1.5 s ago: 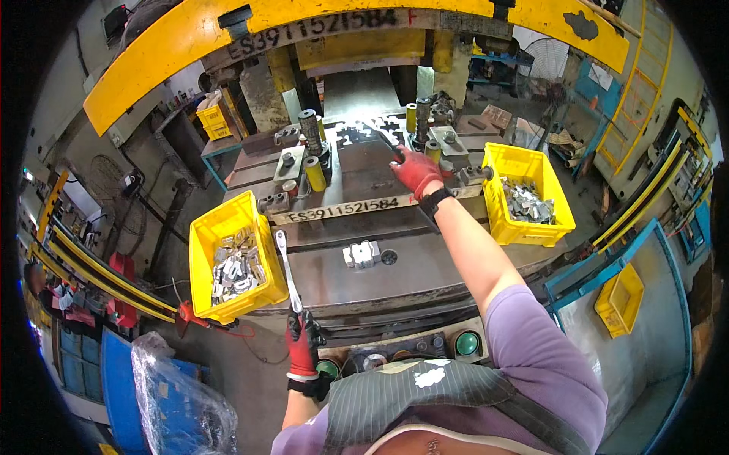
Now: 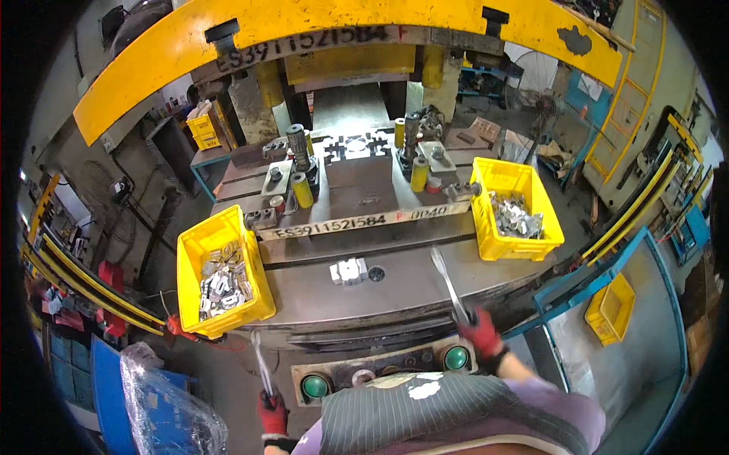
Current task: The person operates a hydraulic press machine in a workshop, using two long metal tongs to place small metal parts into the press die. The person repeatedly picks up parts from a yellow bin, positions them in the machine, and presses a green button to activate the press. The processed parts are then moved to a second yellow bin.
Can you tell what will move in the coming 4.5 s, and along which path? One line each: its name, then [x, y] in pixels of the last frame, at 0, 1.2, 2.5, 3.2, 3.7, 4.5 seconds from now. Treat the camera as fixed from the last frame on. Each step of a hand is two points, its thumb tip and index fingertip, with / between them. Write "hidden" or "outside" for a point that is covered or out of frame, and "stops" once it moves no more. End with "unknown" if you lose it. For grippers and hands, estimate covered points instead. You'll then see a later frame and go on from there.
long metal tongs: [263, 370] [287, 372] [246, 322] [339, 156] [315, 266] [231, 317]
long metal tongs: [451, 290] [477, 337] [386, 146] [513, 292] [528, 249] [511, 261]
stamped metal plate: [357, 146] [357, 146] [372, 117] [504, 254] [531, 221] hidden
left hand: [280, 398]/[269, 390] [307, 389]/[299, 384] [263, 336]/[269, 329] [334, 168]/[337, 170] [314, 310]/[314, 298] [252, 342]/[256, 339]
right hand: [456, 324]/[460, 310] [468, 360]/[472, 349] [385, 177]/[391, 166] [506, 329]/[512, 319] [517, 273]/[522, 270] [503, 285]/[505, 281]

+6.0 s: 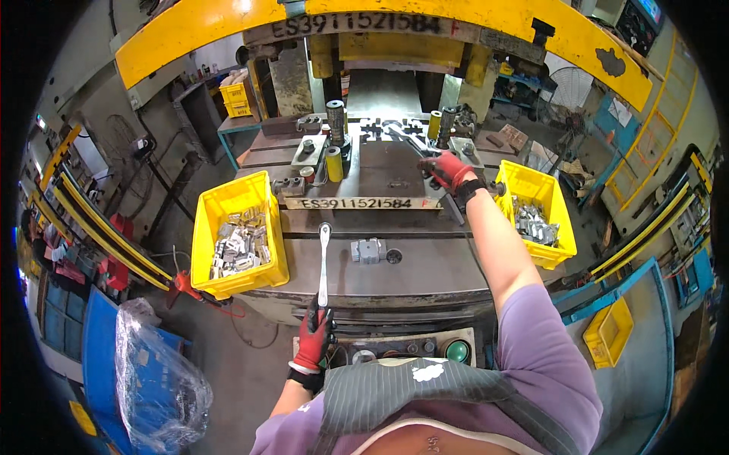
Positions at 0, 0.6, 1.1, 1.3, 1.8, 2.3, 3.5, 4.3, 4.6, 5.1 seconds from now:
long metal tongs: [323, 273] [279, 286] [285, 350] [281, 337] [285, 338] [288, 344] [354, 187] [367, 164] [280, 259] [249, 277]
long metal tongs: [415, 144] [437, 173] [486, 343] [474, 334] [477, 332] [482, 338] [448, 169] [563, 235] [536, 253] [538, 248]
stamped metal plate: [388, 130] [391, 129] [391, 129] [391, 129] [391, 129] hidden [432, 122] [576, 192] [538, 229] hidden
left hand: [328, 314]/[323, 303] [290, 325]/[282, 312] [304, 372]/[298, 372] [305, 359]/[299, 359] [310, 361]/[296, 354] [303, 360]/[300, 363] [344, 226]/[340, 203] [358, 211]/[366, 192] [291, 300]/[279, 280] [261, 302]/[257, 293]
right hand: [420, 160]/[423, 164] [444, 196]/[435, 200] [470, 359]/[474, 354] [459, 356]/[465, 351] [459, 359]/[463, 358] [463, 360]/[467, 360] [453, 215]/[457, 205] [540, 266]/[549, 260] [525, 268]/[533, 265] [519, 274]/[528, 267]

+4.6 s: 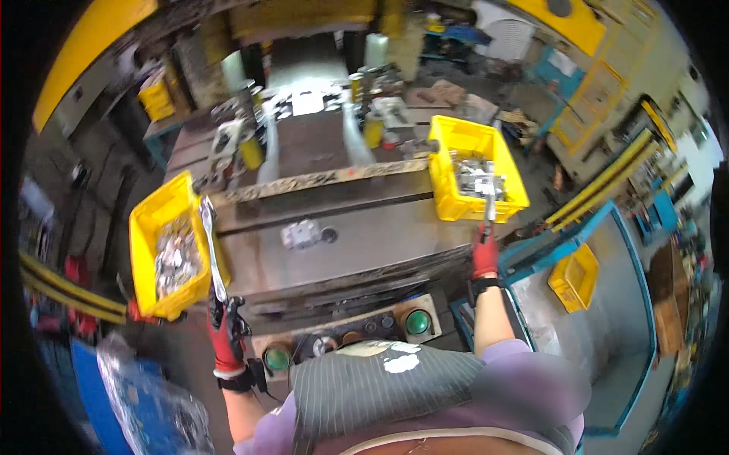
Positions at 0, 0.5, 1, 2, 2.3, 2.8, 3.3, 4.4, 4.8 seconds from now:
long metal tongs: [214, 262] [194, 285] [246, 247] [235, 271] [235, 264] [192, 311] [253, 343] [251, 344] [177, 370]
long metal tongs: [489, 210] [490, 206] [337, 258] [331, 112] [328, 116] [374, 167] [442, 305] [445, 303] [390, 193]
stamped metal plate: [301, 234] [301, 234] [305, 233] [315, 98] stops
left hand: [234, 303]/[219, 284] [210, 308]/[205, 299] [258, 291]/[253, 276] [250, 310]/[247, 299] [251, 304]/[249, 295] [215, 342]/[200, 333] [271, 360]/[271, 361] [268, 358]/[268, 360] [191, 359]/[194, 353]
right hand: [478, 228]/[487, 223] [473, 234]/[482, 226] [360, 295]/[362, 268] [335, 129]/[336, 131] [335, 107]/[330, 119] [379, 219]/[380, 212] [431, 327]/[440, 319] [430, 324]/[441, 313] [398, 239]/[409, 210]

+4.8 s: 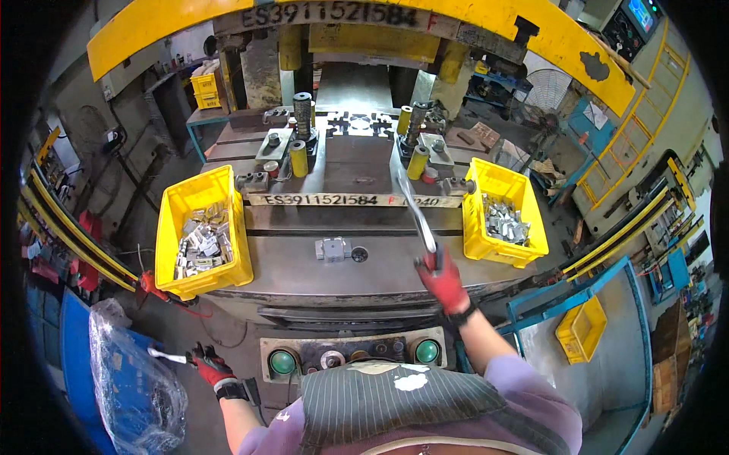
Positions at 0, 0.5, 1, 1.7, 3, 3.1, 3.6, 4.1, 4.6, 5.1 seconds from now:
long metal tongs: [174, 357] [229, 275] [347, 143] [349, 139] [207, 266] [210, 262] [248, 260] [258, 255] [263, 255] [247, 258]
long metal tongs: [419, 222] [385, 142] [416, 155] [508, 248] [488, 252] [474, 250] [361, 251] [376, 133] [378, 144] [370, 141]
stamped metal plate: [360, 123] [362, 123] [401, 112] [507, 212] hidden hidden hidden hidden hidden hidden
stamped metal plate: [333, 249] [333, 249] [333, 249] [333, 249] [333, 249] [333, 249] [330, 219] [359, 118] [354, 122] [355, 122]
left hand: [191, 349]/[195, 344] [245, 311]/[241, 300] [346, 161]/[344, 154] [350, 154]/[352, 154] [226, 305]/[230, 302] [228, 302]/[233, 300] [255, 300]/[261, 301] [269, 298]/[266, 288] [273, 299]/[272, 296] [264, 300]/[258, 290]
right hand: [420, 266]/[435, 240] [396, 163]/[398, 152] [427, 196]/[423, 188] [497, 290]/[504, 271] [465, 289]/[474, 280] [453, 292]/[461, 283] [381, 297]/[384, 280] [375, 167]/[382, 147] [381, 165]/[385, 153] [383, 150]/[376, 158]

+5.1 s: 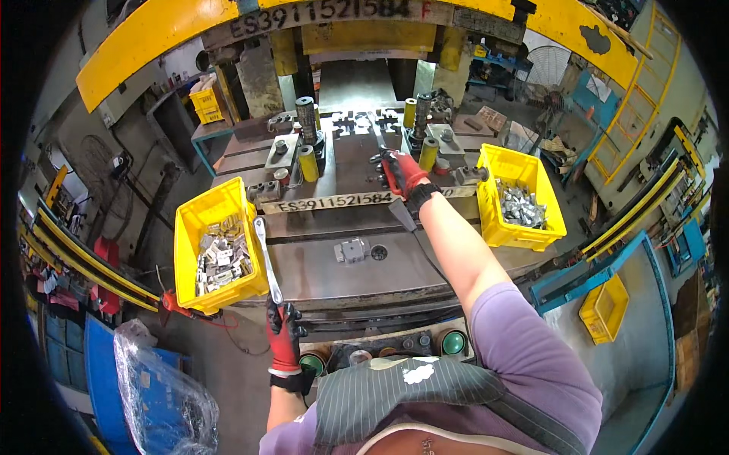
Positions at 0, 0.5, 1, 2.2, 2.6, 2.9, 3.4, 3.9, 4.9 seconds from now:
long metal tongs: [269, 267] [224, 353] [277, 350] [211, 374] [249, 300] [332, 175] [350, 130] [297, 228] [196, 268]
long metal tongs: [379, 139] [486, 311] [470, 327] [454, 230] [390, 133] [420, 154] [530, 249] [531, 234] [450, 236]
stamped metal plate: [362, 122] [365, 122] [365, 122] [365, 122] [366, 122] [400, 112] [519, 207] [534, 210] hidden
small metal bracket: hidden hidden hidden hidden hidden [350, 127] [363, 97] [307, 181] [184, 230]
left hand: [289, 307]/[282, 297] [257, 373]/[247, 368] [302, 369]/[294, 373] [227, 371]/[228, 365] [265, 325]/[266, 320] [325, 207]/[330, 201] [340, 136]/[343, 134] [297, 271]/[299, 268] [224, 300]/[227, 292]
right hand: [394, 147]/[388, 156] [474, 335]/[482, 328] [457, 348]/[460, 345] [460, 281]/[470, 256] [396, 163]/[402, 150] [429, 205]/[435, 188] [525, 294]/[537, 277] [515, 261]/[524, 254] [455, 293]/[464, 272]

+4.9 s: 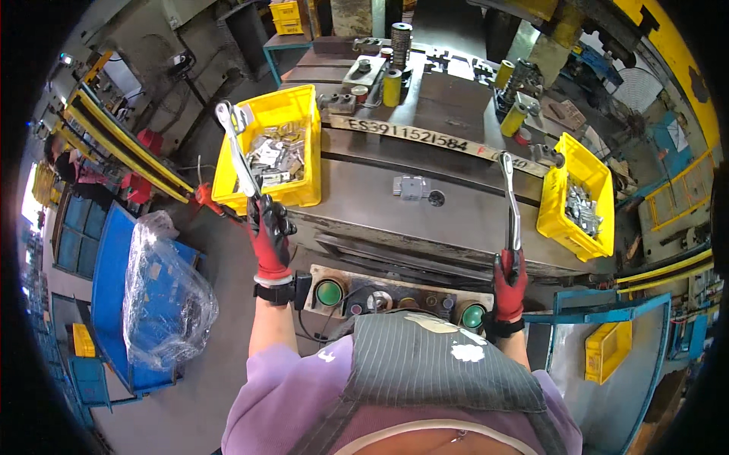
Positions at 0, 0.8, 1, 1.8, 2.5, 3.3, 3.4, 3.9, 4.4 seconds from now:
long metal tongs: [241, 162] [315, 173] [330, 187] [338, 198] [258, 201] [303, 262] [300, 265] [298, 267] [235, 279]
long metal tongs: [511, 207] [431, 216] [457, 179] [476, 79] [505, 115] [491, 303] [490, 299] [493, 300] [530, 272]
stamped metal plate: [411, 188] [410, 186] [430, 132] [453, 65] stops
left hand: [263, 201]/[268, 194] [315, 223]/[324, 213] [330, 232]/[335, 223] [336, 239]/[338, 229] [275, 238]/[274, 228] [320, 289]/[314, 285] [320, 292]/[313, 287] [317, 292]/[309, 289] [245, 286]/[252, 282]
right hand: [497, 265]/[512, 248] [443, 266]/[454, 241] [460, 240]/[476, 214] [484, 103]/[489, 98] [495, 143]/[491, 132] [470, 318]/[478, 315] [470, 318]/[476, 318] [472, 315]/[481, 311] [504, 301]/[517, 291]

